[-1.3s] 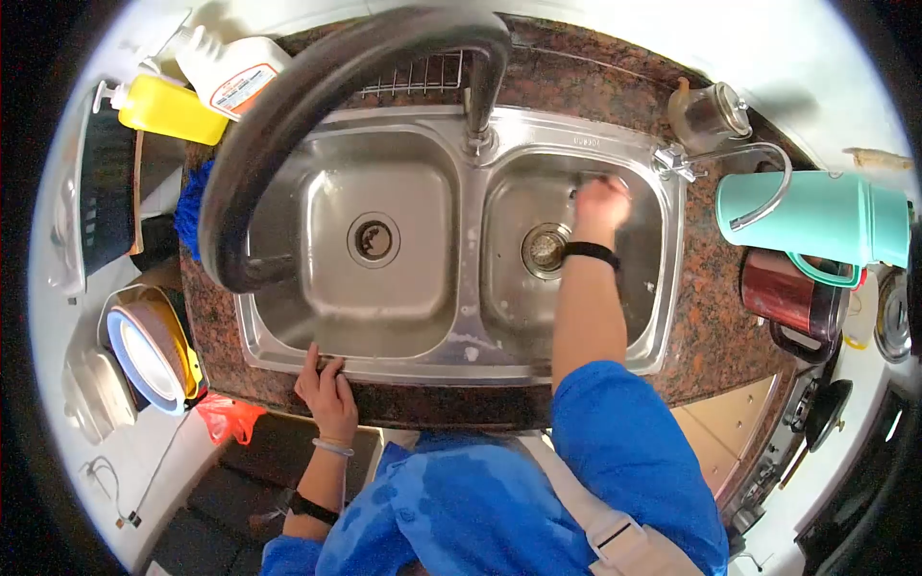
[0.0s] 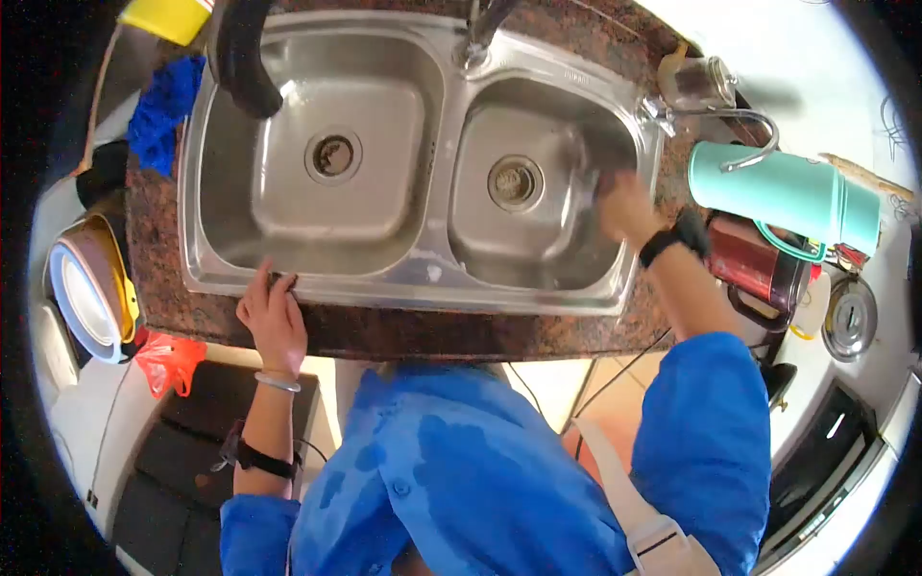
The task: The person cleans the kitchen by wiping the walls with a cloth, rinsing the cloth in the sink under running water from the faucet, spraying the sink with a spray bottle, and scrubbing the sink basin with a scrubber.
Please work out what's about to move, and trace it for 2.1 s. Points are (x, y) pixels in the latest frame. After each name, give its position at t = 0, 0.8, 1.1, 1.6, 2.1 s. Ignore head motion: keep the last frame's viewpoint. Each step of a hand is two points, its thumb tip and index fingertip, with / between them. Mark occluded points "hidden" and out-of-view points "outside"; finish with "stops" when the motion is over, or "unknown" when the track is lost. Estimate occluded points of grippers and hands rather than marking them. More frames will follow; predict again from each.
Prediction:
gray scrubbing cloth: (594, 189) (505, 276) (605, 211) (562, 159) (477, 240)
right hand: (610, 221)/(611, 213) (541, 316)/(533, 291) (617, 257)/(606, 238) (555, 222)/(558, 190) (497, 258)/(494, 268)

